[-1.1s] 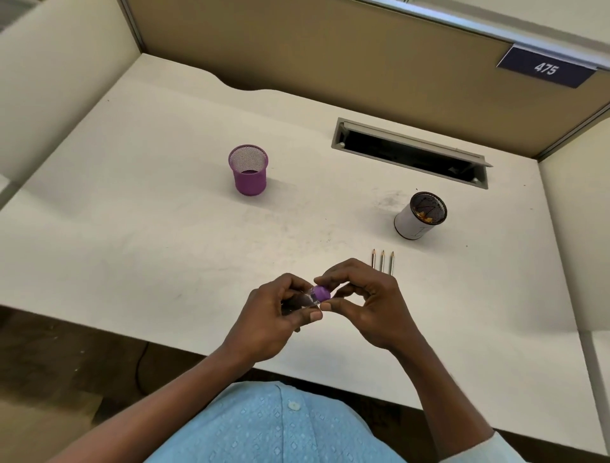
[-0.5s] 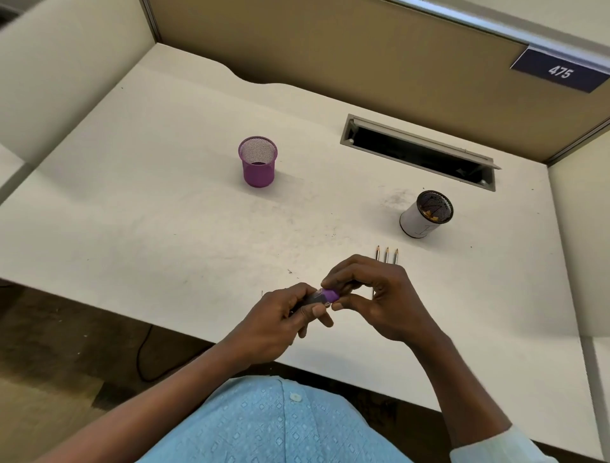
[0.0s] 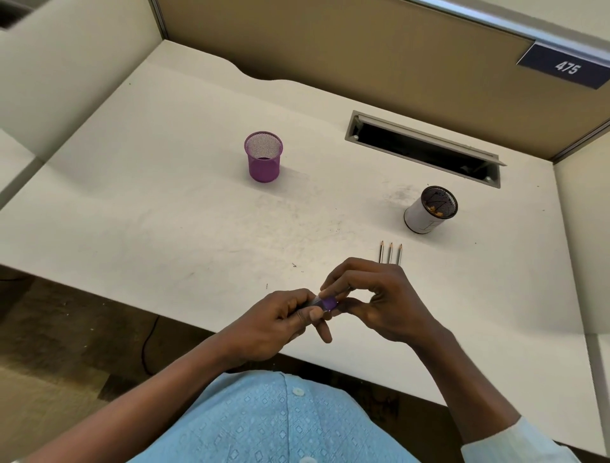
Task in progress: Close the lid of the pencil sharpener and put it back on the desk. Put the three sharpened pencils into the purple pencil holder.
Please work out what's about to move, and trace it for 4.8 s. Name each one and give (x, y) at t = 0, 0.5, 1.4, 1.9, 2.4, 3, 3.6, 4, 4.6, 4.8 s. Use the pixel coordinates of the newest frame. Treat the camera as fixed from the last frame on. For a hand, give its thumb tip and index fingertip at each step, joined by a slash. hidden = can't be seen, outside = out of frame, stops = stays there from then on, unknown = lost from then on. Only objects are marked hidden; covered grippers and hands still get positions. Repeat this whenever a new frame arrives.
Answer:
clear pencil sharpener with purple lid: (320, 304) (312, 310) (314, 287) (343, 235) (353, 196) (347, 190) stops
left hand: (317, 305)/(317, 319) (310, 307)/(314, 326) (313, 271)/(330, 295) (283, 273)/(262, 260) (268, 284)/(244, 256) (267, 283)/(244, 254) (267, 284)/(244, 255) (282, 267)/(256, 252) (374, 254)/(367, 263) (386, 258)/(377, 264)
right hand: (332, 300)/(328, 290) (321, 305)/(314, 290) (308, 303)/(318, 264) (326, 250)/(353, 215) (334, 191)/(362, 194) (331, 188)/(355, 190) (330, 190)/(364, 183) (364, 225)/(383, 218) (401, 273)/(412, 271) (397, 275)/(402, 272)

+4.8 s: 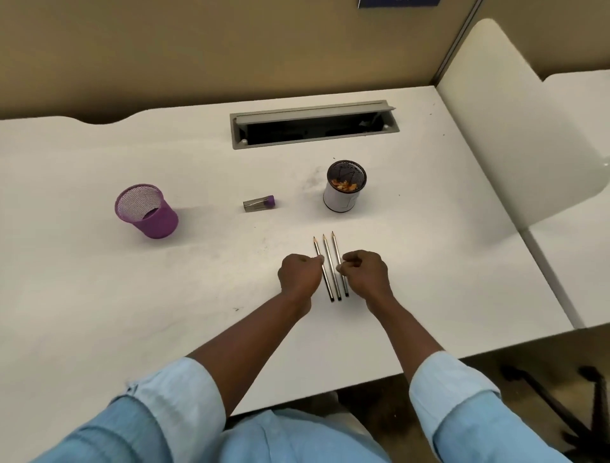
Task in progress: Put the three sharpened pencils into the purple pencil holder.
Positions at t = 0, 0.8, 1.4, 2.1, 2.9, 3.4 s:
bunch of three sharpened pencils: (333, 267) (329, 269) (295, 250) (127, 171) (135, 200) (135, 196)
left hand: (321, 257)/(315, 269) (327, 272)/(326, 268) (291, 251)/(289, 248) (121, 178)/(114, 174) (133, 203)/(127, 201) (129, 206)/(128, 198)
right hand: (341, 267)/(345, 260) (334, 272)/(332, 266) (297, 260)/(298, 249) (139, 182)/(136, 167) (144, 200)/(143, 201) (152, 189)/(148, 188)

